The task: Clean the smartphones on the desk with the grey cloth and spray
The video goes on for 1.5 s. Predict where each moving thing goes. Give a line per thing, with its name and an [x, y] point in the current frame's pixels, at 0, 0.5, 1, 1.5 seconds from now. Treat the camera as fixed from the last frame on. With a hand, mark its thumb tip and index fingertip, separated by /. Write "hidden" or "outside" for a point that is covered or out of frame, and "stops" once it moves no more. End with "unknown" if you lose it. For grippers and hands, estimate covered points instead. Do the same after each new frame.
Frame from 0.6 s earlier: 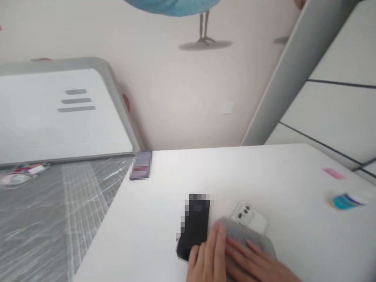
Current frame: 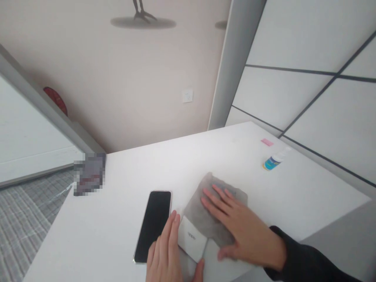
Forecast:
grey cloth: [213, 211] [211, 257] [211, 274] [191, 271]
white-backed smartphone: [201, 227] [203, 234] [212, 258] [194, 257]
left hand: [191, 251]/[174, 217] outside/[182, 239] outside/[194, 279] outside
right hand: [208, 268]/[195, 214] outside/[199, 256] outside outside/[175, 260]

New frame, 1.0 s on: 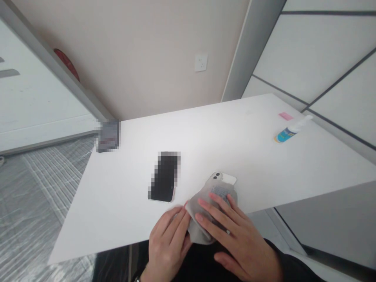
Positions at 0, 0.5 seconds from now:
grey cloth: [209, 210] [193, 204]
white-backed smartphone: [210, 201] [196, 198]
left hand: [191, 226]/[194, 211] [181, 213]/[187, 215]
right hand: [209, 258]/[193, 215] [190, 248]/[180, 198]

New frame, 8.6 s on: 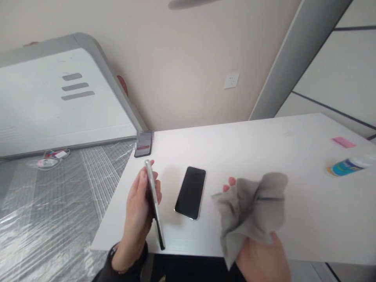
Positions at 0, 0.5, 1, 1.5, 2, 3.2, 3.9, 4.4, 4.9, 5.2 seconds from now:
grey cloth: [253, 211] [275, 203] [293, 195] [262, 180] stops
lilac-backed smartphone: [190, 192] [190, 192] [192, 192] [207, 233] [194, 243] [197, 268] [190, 264] [192, 226] stops
clear phone case: [190, 192] [190, 192] [192, 192] [207, 233] [194, 243] [196, 268] [189, 265] [191, 228] [192, 224] [192, 225]

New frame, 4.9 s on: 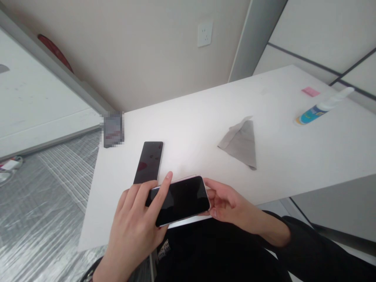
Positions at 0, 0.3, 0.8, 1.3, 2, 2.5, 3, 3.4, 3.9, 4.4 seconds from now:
grey cloth: [241, 143] [241, 143] [241, 143] [241, 143] [241, 143] [241, 143] [241, 143] [240, 139] [242, 185] [236, 186]
lilac-backed smartphone: [178, 201] [178, 202] [179, 202] [182, 223] [167, 243] [133, 248] [188, 225] [221, 192] [216, 188] [214, 188]
clear phone case: [178, 201] [178, 202] [179, 202] [184, 219] [179, 226] [173, 210] [185, 159] stops
left hand: [158, 203]/[170, 174] [155, 208]/[172, 175] [157, 206]/[173, 173] [187, 238]/[172, 179] [175, 257]/[167, 207] [124, 242]/[131, 220] [184, 230]/[177, 201] [225, 205]/[221, 172] [215, 200]/[210, 164] [203, 205]/[212, 178]
right hand: [207, 214]/[186, 191] [202, 215]/[188, 194] [206, 220]/[190, 197] [199, 234]/[184, 212] [171, 245]/[176, 252] [183, 188]/[179, 187] [208, 135]/[205, 127] [233, 140]/[228, 141] [251, 184]/[239, 174] [238, 192]/[227, 178]

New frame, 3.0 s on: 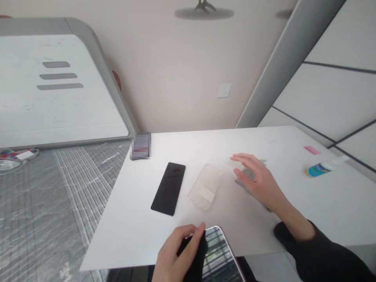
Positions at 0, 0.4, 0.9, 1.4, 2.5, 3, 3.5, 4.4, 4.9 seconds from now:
grey cloth: [251, 179] [256, 177] [266, 222] [256, 225] [239, 220] [245, 209] [243, 212] [250, 206] [246, 202]
lilac-backed smartphone: [211, 257] [239, 229] [236, 222] [236, 222] [239, 218] [234, 218] [233, 220] [234, 215] [231, 215]
left hand: [205, 264]/[203, 227] [241, 246]/[240, 206] [232, 238]/[233, 195] [222, 239]/[235, 210] [225, 235]/[221, 200] [234, 231]/[221, 199] [218, 235]/[223, 198] [224, 232]/[221, 195] [222, 232]/[221, 198]
right hand: [234, 167]/[229, 160] [251, 177]/[246, 177] [278, 222]/[265, 210] [261, 231]/[249, 213] [231, 281]/[224, 216] [237, 251]/[230, 203] [233, 253]/[231, 200] [239, 235]/[235, 193] [237, 229]/[234, 187]

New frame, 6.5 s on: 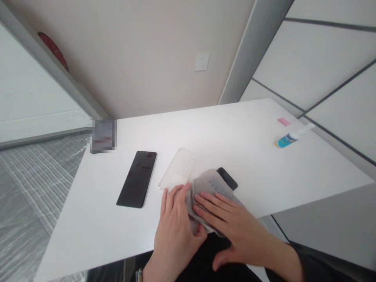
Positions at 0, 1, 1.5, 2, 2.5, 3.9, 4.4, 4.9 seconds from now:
grey cloth: [211, 199] [214, 195] [214, 187] [220, 179] [214, 193] [223, 184] [234, 184] [218, 182]
lilac-backed smartphone: [209, 196] [203, 202] [200, 205] [201, 197] [208, 201] [202, 199] [213, 208] [217, 199]
left hand: [190, 220]/[191, 186] [193, 217]/[192, 184] [193, 216]/[191, 182] [193, 215]/[191, 184] [191, 214]/[190, 184] [194, 211]/[192, 186] [207, 220]/[207, 206] [208, 208]/[203, 191]
right hand: [212, 270]/[195, 206] [211, 248]/[195, 197] [204, 234]/[195, 186] [206, 222]/[204, 176] [205, 261]/[200, 192] [206, 242]/[205, 189] [235, 201]/[221, 185] [222, 177]/[212, 175]

